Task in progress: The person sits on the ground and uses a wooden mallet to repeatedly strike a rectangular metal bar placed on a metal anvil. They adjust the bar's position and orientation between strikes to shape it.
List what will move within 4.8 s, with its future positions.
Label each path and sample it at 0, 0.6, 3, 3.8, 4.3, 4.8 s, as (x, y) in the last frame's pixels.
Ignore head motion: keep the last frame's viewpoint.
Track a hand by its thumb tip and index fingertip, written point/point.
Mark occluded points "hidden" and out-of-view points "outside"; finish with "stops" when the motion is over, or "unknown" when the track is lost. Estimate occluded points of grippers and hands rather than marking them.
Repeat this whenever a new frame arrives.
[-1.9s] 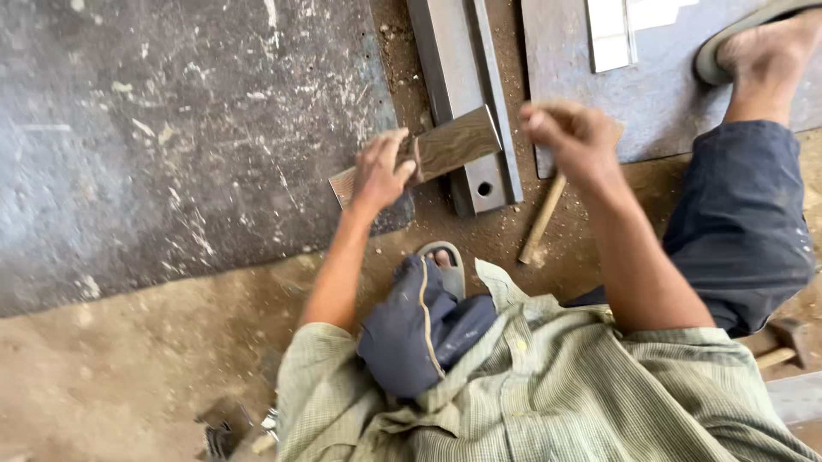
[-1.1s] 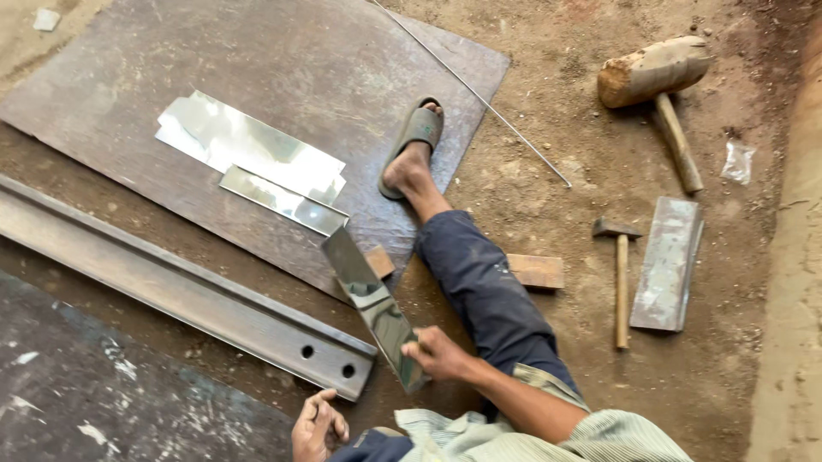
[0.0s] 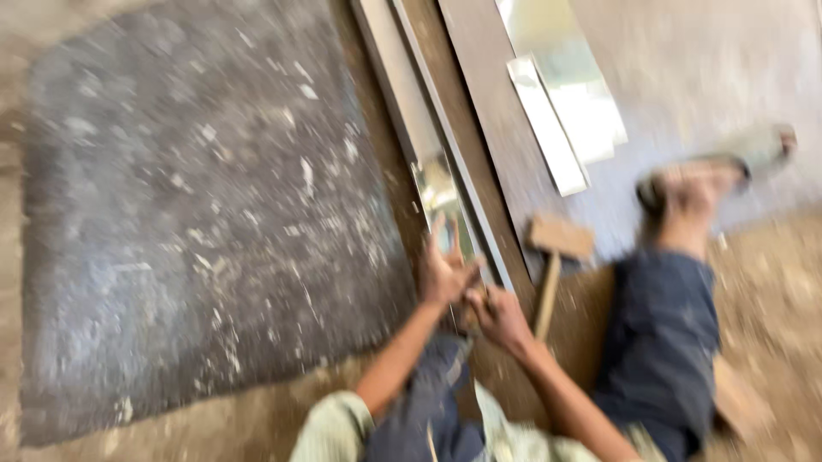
shiny rectangular metal strip: (448, 231) (430, 236) (446, 247) (436, 224) stops
wooden mallet with block head: (555, 261) (547, 263) (517, 288) (484, 217) (543, 136) (498, 162)
left hand: (484, 259)/(440, 217) (456, 247)/(422, 215) (458, 228)/(429, 212) (450, 207)/(417, 172) (451, 209)/(418, 175) (446, 206)/(413, 166)
right hand: (468, 295)/(471, 299) (512, 290)/(528, 292) (528, 356)/(535, 392) (482, 273)/(491, 299) (487, 210)/(488, 223) (494, 226)/(500, 249)

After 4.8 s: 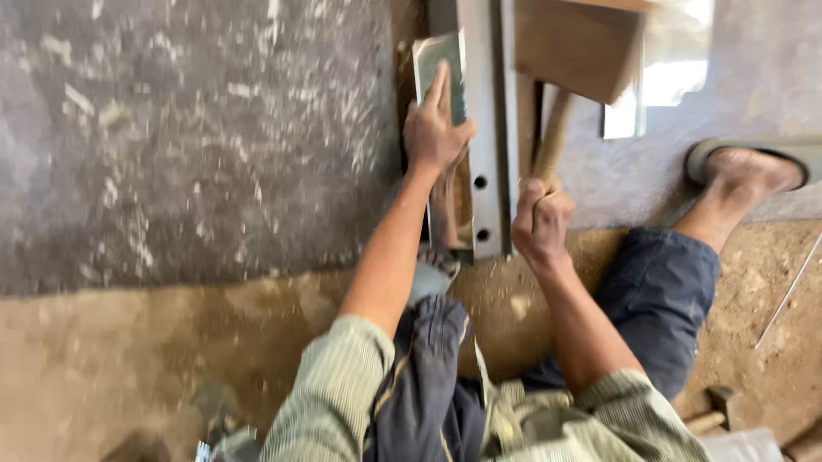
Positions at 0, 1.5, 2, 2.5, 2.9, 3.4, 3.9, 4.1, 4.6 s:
shiny rectangular metal strip: (446, 139) (446, 166) (439, 131) (442, 138) (439, 135) (440, 151) (440, 161) stops
wooden mallet with block head: (565, 87) (502, 156) (517, 113) (575, 153) (501, 155) (501, 214) (511, 242) (505, 249) (633, 236)
left hand: (466, 121)/(441, 47) (468, 121)/(438, 98) (449, 205)/(434, 121) (449, 205)/(435, 125) (448, 202)/(433, 119) (445, 203)/(432, 124) (444, 205)/(430, 127) (444, 204)/(429, 130) (443, 202)/(432, 137)
right hand: (526, 174)/(519, 200) (464, 230)/(480, 249) (506, 202)/(501, 229) (521, 217)/(510, 244) (512, 238)/(507, 264) (518, 290)/(512, 308) (515, 313)/(502, 332) (517, 310)/(505, 331) (550, 288)/(529, 296)

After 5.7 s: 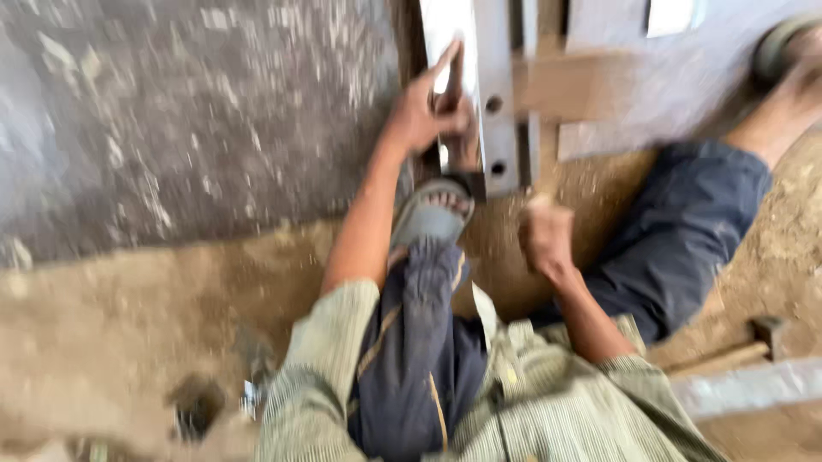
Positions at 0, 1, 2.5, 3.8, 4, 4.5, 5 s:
shiny rectangular metal strip: (452, 64) (459, 61) (459, 72) (452, 41) (442, 117) (461, 80) (462, 77)
wooden mallet with block head: (555, 113) (704, 31) (652, 21) (527, 58) (526, 63) (527, 69) (542, 96)
left hand: (467, 127)/(454, 39) (475, 127)/(459, 43) (474, 56)/outside (463, 7)/outside (456, 109)/(441, 77) (458, 73)/(447, 62) (464, 104)/(440, 69)
right hand: (554, 203)/(544, 226) (576, 133)/(565, 153) (568, 116)/(552, 143) (480, 158)/(499, 176) (484, 160)/(492, 170) (486, 159)/(497, 166) (535, 178)/(532, 205)

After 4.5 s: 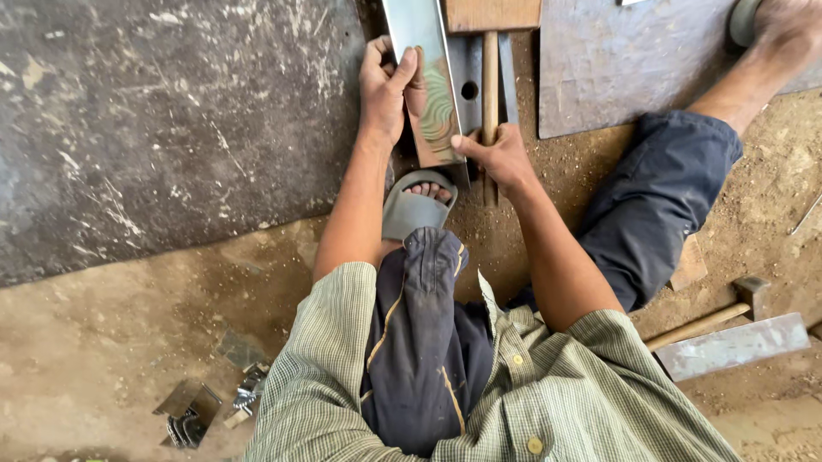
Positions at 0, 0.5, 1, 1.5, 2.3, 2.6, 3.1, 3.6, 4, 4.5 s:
shiny rectangular metal strip: (424, 62) (425, 58) (428, 55) (426, 51) (422, 47) (421, 42) (428, 56) (425, 21) (429, 23) (431, 23)
wooden mallet with block head: (491, 45) (508, 72) (565, 121) (701, 185) (495, 121) (508, 126) (506, 88) (501, 46) (502, 13) outside
left hand: (419, 54)/(409, 43) (428, 86)/(402, 51) (428, 78)/(397, 44) (427, 78)/(398, 46) (428, 77)/(410, 42) (429, 79)/(410, 45) (440, 124)/(429, 102) outside outside outside
right hand: (457, 142)/(468, 148) (507, 158)/(506, 185) (532, 211)/(524, 223) (538, 202)/(528, 200) (516, 215)/(514, 231) (517, 209)/(518, 228) (494, 172)/(497, 199) (462, 143)/(478, 165) (500, 102)/(494, 139) outside/(531, 13)

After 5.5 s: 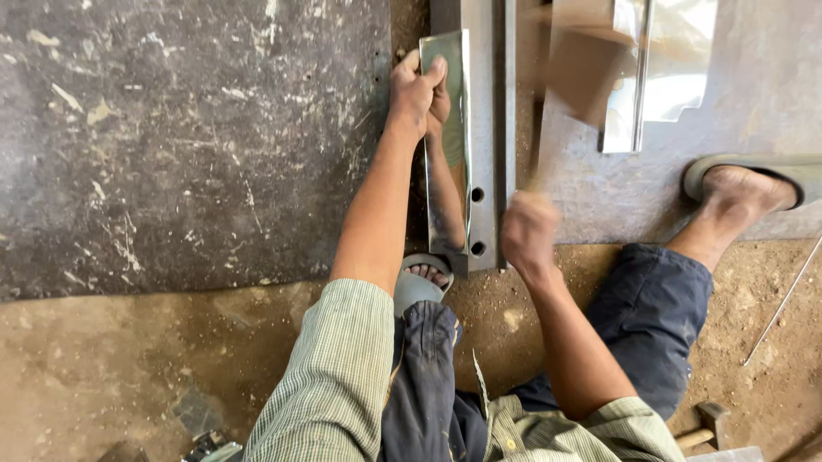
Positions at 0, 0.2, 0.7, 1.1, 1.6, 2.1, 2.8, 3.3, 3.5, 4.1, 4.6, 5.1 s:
shiny rectangular metal strip: (447, 141) (448, 140) (446, 140) (450, 157) (450, 156) (450, 156) (451, 169) (452, 175) (452, 176) (454, 154) (448, 143) (447, 139)
wooden mallet with block head: (572, 100) (647, 85) (599, 43) (503, 143) (509, 144) (662, 180) (520, 235) (515, 257) (519, 278) (530, 225) (523, 176) (559, 125)
right hand: (532, 196)/(517, 224) (546, 188)/(527, 217) (550, 153)/(533, 180) (464, 224)/(485, 249) (505, 222)/(499, 257) (545, 253)/(527, 264) (521, 311)/(510, 328) (509, 335)/(498, 355) (507, 343)/(497, 365) (515, 301)/(503, 315) (526, 255)/(513, 280) (532, 221)/(514, 240)

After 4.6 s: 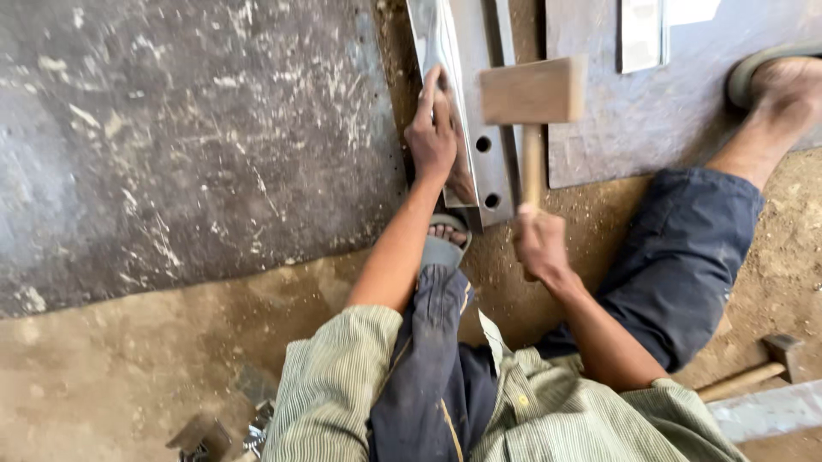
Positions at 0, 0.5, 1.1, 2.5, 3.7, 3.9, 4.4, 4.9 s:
shiny rectangular metal strip: (446, 95) (445, 92) (446, 84) (455, 131) (369, 89) (340, 92) (337, 111) (337, 111)
wooden mallet with block head: (532, 118) (566, 52) (524, 12) (557, 168) (605, 188) (605, 187) (611, 195) (611, 195)
left hand: (441, 97)/(436, 70) (441, 93)/(437, 68) (441, 95)/(436, 66) (436, 104)/(428, 80) (374, 117)/(371, 98) (345, 130)/(339, 112) (492, 230)/(487, 199) (491, 254)/(475, 219)
right hand: (544, 203)/(534, 231) (548, 166)/(530, 189) (534, 108)/(521, 139) (531, 249)/(522, 277) (548, 243)/(545, 263) (548, 242)/(546, 253) (542, 221)/(500, 225) (539, 212)/(473, 207)

